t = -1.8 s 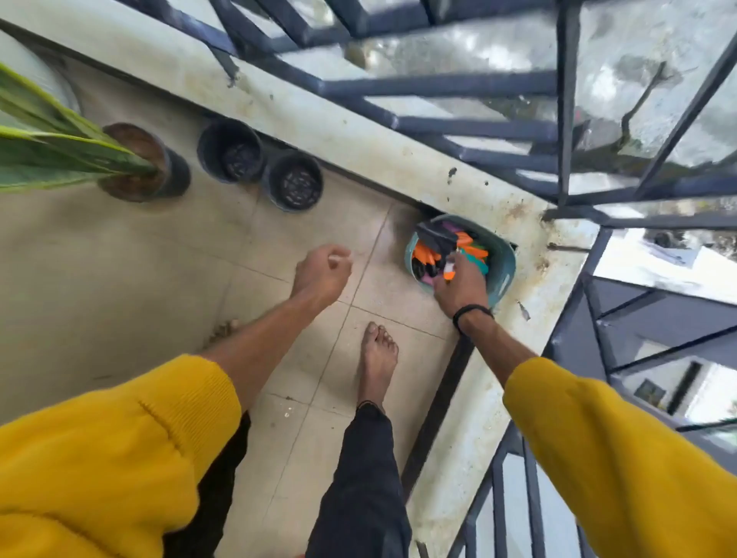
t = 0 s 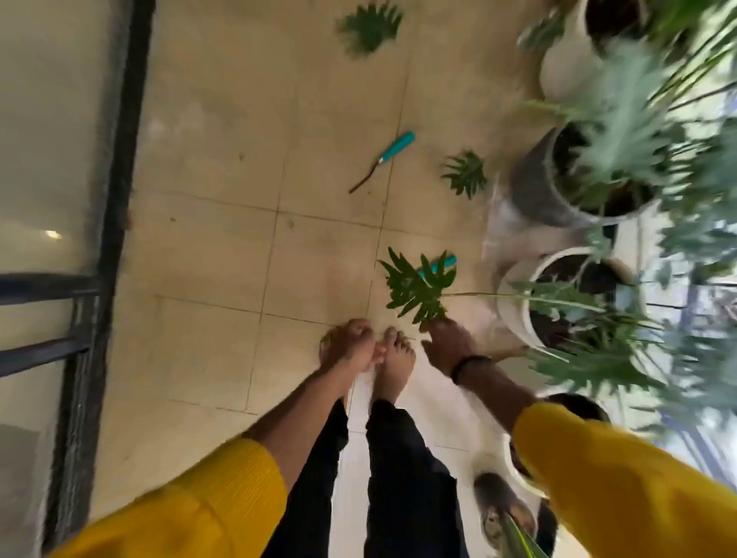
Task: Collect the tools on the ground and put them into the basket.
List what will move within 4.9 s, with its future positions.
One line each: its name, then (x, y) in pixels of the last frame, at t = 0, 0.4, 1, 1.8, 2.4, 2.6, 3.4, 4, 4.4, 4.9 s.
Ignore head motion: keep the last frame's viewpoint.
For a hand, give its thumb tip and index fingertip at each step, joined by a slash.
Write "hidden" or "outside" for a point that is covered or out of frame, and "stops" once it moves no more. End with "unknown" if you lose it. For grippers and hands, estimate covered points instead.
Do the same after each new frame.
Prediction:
teal-handled three-prong hand cultivator: (428, 269) (413, 285) (389, 307) outside hidden hidden outside outside outside outside

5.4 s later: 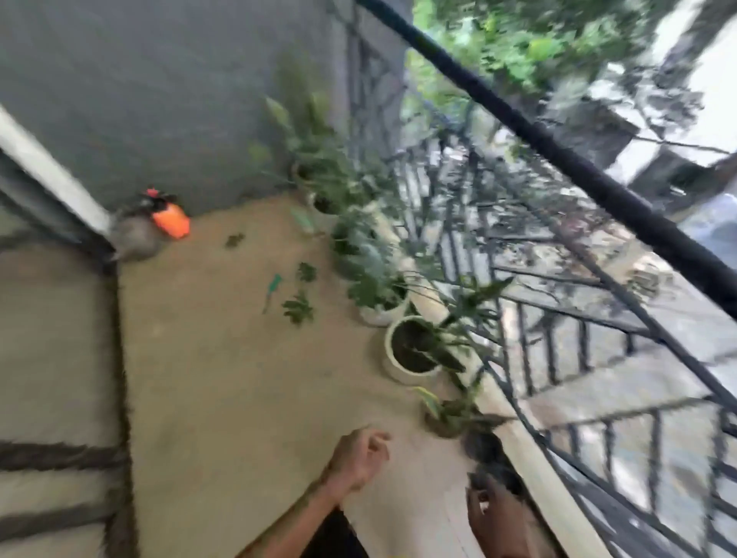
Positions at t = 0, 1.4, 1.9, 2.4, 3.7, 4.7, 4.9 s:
teal-handled weeder with thin bent shaft: (271, 292) (271, 292) (266, 301) (262, 312) (251, 323) outside outside

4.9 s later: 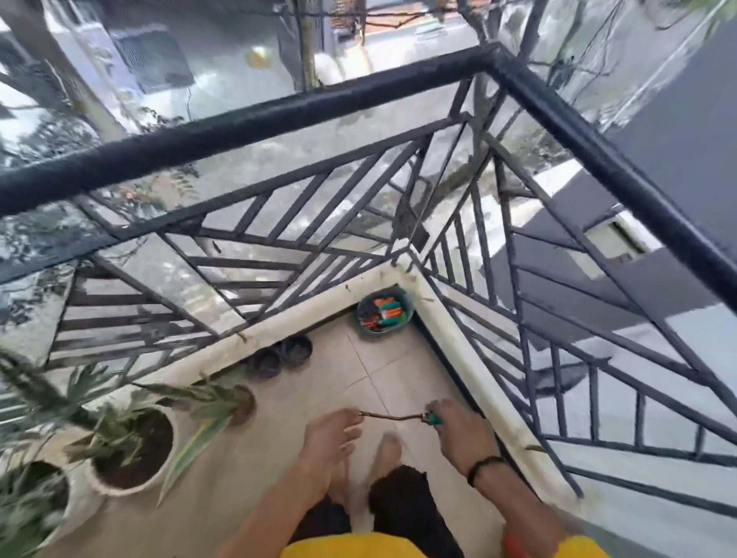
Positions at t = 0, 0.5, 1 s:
teal-handled weeder with thin bent shaft: (419, 418) (402, 314) (382, 315)
left hand: (355, 409)/(361, 412) (367, 325)/(370, 329) (364, 318)/(367, 320)
right hand: (442, 419)/(427, 407) (414, 313)/(405, 310) (390, 316)/(388, 312)

